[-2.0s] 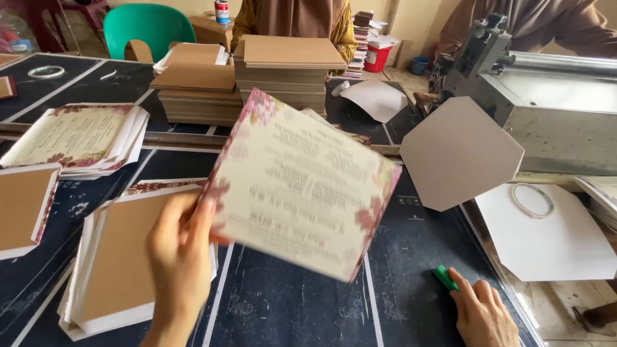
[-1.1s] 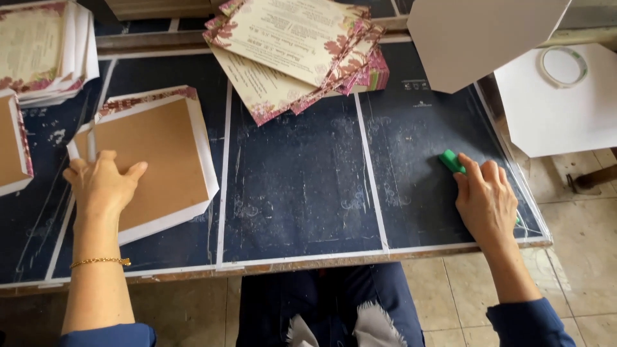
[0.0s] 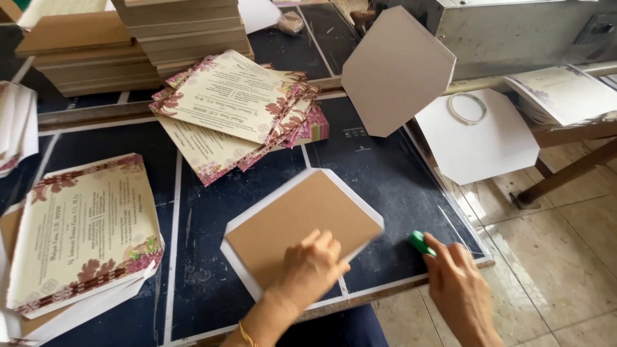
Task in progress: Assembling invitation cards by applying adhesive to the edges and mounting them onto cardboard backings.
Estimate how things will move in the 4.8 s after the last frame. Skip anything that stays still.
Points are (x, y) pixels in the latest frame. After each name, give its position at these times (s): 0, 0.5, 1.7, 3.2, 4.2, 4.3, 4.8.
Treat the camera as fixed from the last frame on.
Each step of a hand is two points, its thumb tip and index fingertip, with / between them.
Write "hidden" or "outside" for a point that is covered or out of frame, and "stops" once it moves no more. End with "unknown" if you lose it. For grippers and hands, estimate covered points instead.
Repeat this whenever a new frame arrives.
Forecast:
floral invitation card on cardboard backing: (303, 234) (300, 235) (315, 259) (300, 222) (318, 268) (314, 259) (302, 229)
green plastic creasing tool: (426, 247) (348, 253) (383, 323) (340, 265) (405, 297) (402, 280) (368, 235)
left hand: (348, 268)/(332, 257) (340, 268)/(333, 236) (317, 308)/(323, 290) (318, 278)/(319, 243) (335, 319)/(327, 306) (338, 320)/(323, 294) (348, 254)/(336, 211)
right hand: (428, 260)/(427, 236) (359, 267)/(346, 244) (382, 316)/(373, 293) (367, 281)/(342, 254) (395, 312)/(388, 282) (389, 301)/(382, 273) (375, 247)/(366, 223)

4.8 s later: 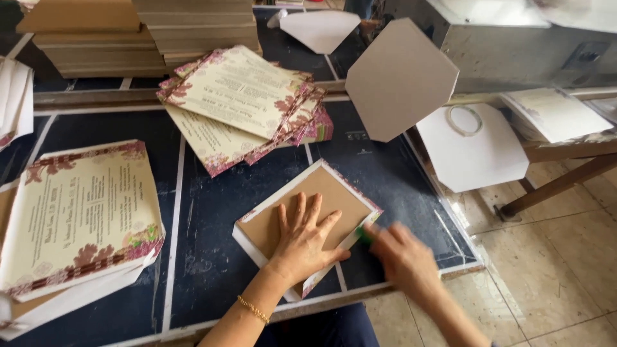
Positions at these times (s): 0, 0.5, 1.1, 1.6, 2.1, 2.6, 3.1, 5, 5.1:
floral invitation card on cardboard backing: (308, 226) (304, 225) (314, 223) (324, 248) (323, 247) (327, 251) (310, 235) (297, 243) (298, 244)
green plastic creasing tool: (368, 237) (370, 218) (297, 300) (384, 280) (375, 289) (384, 322) (379, 248) (348, 332) (331, 286)
left hand: (349, 254)/(339, 212) (311, 289)/(313, 251) (260, 228)/(270, 206) (277, 303)/(287, 283) (276, 305)/(285, 285) (314, 307)/(315, 305) (332, 300)/(333, 255) (259, 261)/(210, 218) (256, 284)/(229, 238)
right hand: (375, 249)/(367, 225) (374, 233)/(373, 211) (309, 312)/(296, 283) (385, 288)/(378, 272) (407, 300)/(371, 273) (398, 313)/(379, 299) (363, 273)/(383, 249) (342, 334)/(347, 332) (331, 299)/(322, 272)

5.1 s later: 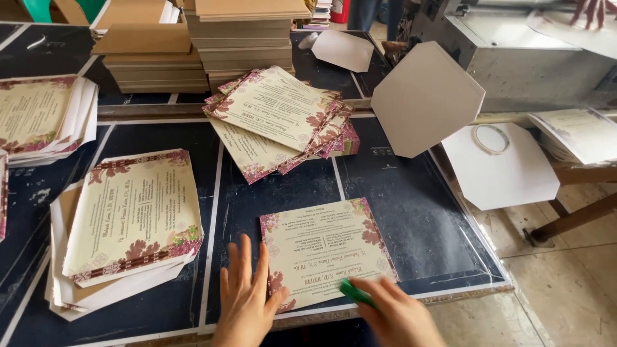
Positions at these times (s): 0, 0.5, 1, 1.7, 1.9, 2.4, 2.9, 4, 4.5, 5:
floral invitation card on cardboard backing: (326, 253) (326, 256) (327, 255) (304, 162) (268, 116) stops
floral invitation card on cardboard backing: (135, 213) (135, 213) (135, 213) (135, 213) (135, 213) (127, 214) (122, 229) (167, 276) (328, 279) (314, 243)
green plastic creasing tool: (359, 294) (364, 206) (372, 196) (431, 232) (431, 231) (430, 232) (418, 233) (278, 288) (426, 231) (422, 256)
left hand: (287, 288)/(263, 244) (280, 310)/(263, 252) (288, 278)/(268, 245) (262, 160)/(256, 178) (199, 152)/(192, 157) (187, 207)/(182, 216) (155, 250)/(149, 264) (22, 294)/(70, 293) (341, 259)/(341, 253) (359, 279)/(342, 263)
right hand: (359, 307)/(350, 280) (365, 214)/(360, 198) (371, 203)/(366, 187) (430, 243)/(433, 224) (429, 243)/(433, 222) (429, 243)/(432, 224) (419, 246)/(420, 222) (281, 308)/(277, 264) (427, 242)/(429, 224) (423, 269)/(425, 251)

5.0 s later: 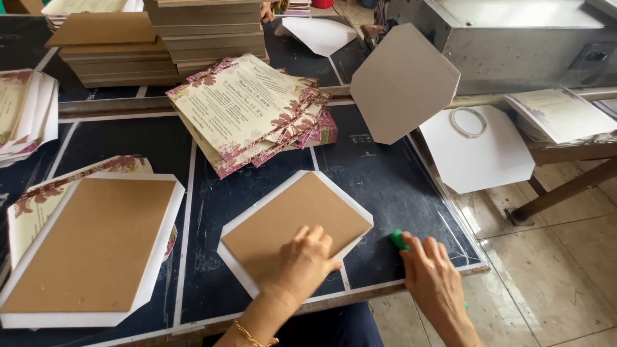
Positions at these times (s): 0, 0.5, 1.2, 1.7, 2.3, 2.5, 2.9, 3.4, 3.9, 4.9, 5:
floral invitation card on cardboard backing: (295, 234) (295, 232) (293, 231) (320, 249) (321, 251) (317, 233) (312, 227) (315, 225) (321, 229) (314, 232) (315, 229)
green plastic creasing tool: (402, 242) (347, 233) (349, 223) (360, 314) (380, 270) (409, 222) (377, 236) (338, 274) (324, 294) (422, 212) (375, 238)
left hand: (340, 268)/(323, 253) (337, 248)/(327, 220) (275, 269)/(293, 245) (297, 271)/(289, 264) (352, 319)/(342, 278) (358, 276)/(348, 227) (362, 263)/(348, 217) (336, 281)/(330, 244) (289, 210)/(290, 189) (350, 259)/(335, 215) (352, 257)/(336, 213)
right hand: (403, 254)/(405, 237) (354, 244)/(346, 227) (364, 242)/(351, 216) (347, 324)/(353, 296) (370, 287)/(387, 273) (401, 232)/(407, 217) (383, 250)/(377, 227) (351, 291)/(340, 264) (333, 312)/(324, 280) (410, 220)/(419, 202) (380, 244)/(368, 229)

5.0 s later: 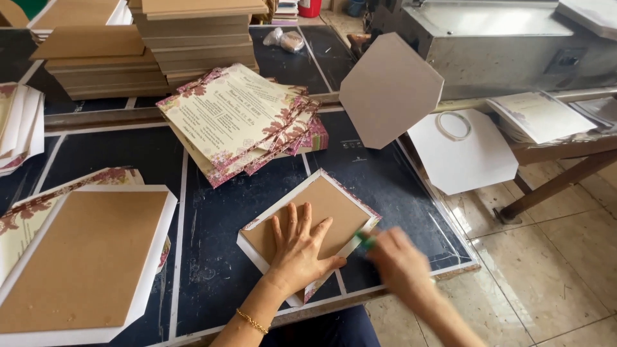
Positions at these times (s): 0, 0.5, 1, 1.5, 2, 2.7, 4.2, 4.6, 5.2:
floral invitation card on cardboard backing: (308, 233) (307, 232) (307, 234) (324, 240) (333, 255) (325, 233) (323, 227) (335, 229) (312, 254)
green plastic creasing tool: (367, 240) (360, 233) (372, 223) (356, 312) (391, 302) (413, 227) hidden hidden (243, 242)
left hand: (346, 260)/(329, 217) (321, 291)/(319, 244) (300, 281)/(305, 250) (283, 252)/(286, 234) (327, 311)/(319, 285) (351, 285)/(342, 243) (346, 260)/(341, 248) (338, 291)/(345, 269) (269, 322)/(236, 253)
right hand: (373, 246)/(361, 231) (368, 246)/(362, 225) (373, 233)/(376, 216) (353, 317)/(361, 285) (391, 301)/(387, 284) (404, 235)/(412, 222) (301, 321)/(297, 298) unknown

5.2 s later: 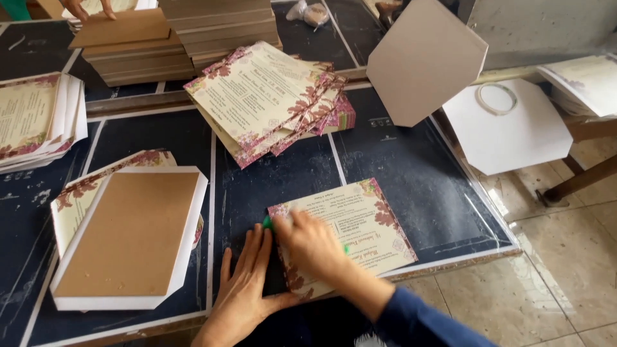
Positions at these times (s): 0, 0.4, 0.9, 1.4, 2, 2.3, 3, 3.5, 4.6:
floral invitation card on cardboard backing: (342, 237) (341, 239) (347, 243) (330, 211) (256, 99) stops
floral invitation card on cardboard backing: (131, 235) (131, 235) (131, 235) (131, 235) (128, 242) (215, 251) (330, 222) (326, 223) (340, 229)
green plastic creasing tool: (274, 225) (326, 255) (401, 214) (418, 188) (415, 189) (420, 188) (442, 229) (379, 238) (355, 309)
left hand: (301, 302)/(267, 235) (312, 323)/(283, 239) (338, 269)/(325, 198) (286, 191)/(289, 198) (203, 207)/(185, 196) (271, 239)/(275, 230) (373, 252)/(363, 240) (353, 271)/(350, 229) (311, 244)/(300, 221)
right hand: (294, 239)/(281, 219) (352, 272)/(333, 241) (403, 217)/(396, 208) (413, 194)/(416, 180) (414, 195)/(419, 183) (422, 198)/(421, 178) (444, 245)/(437, 221) (391, 251)/(382, 227) (350, 317)/(359, 283)

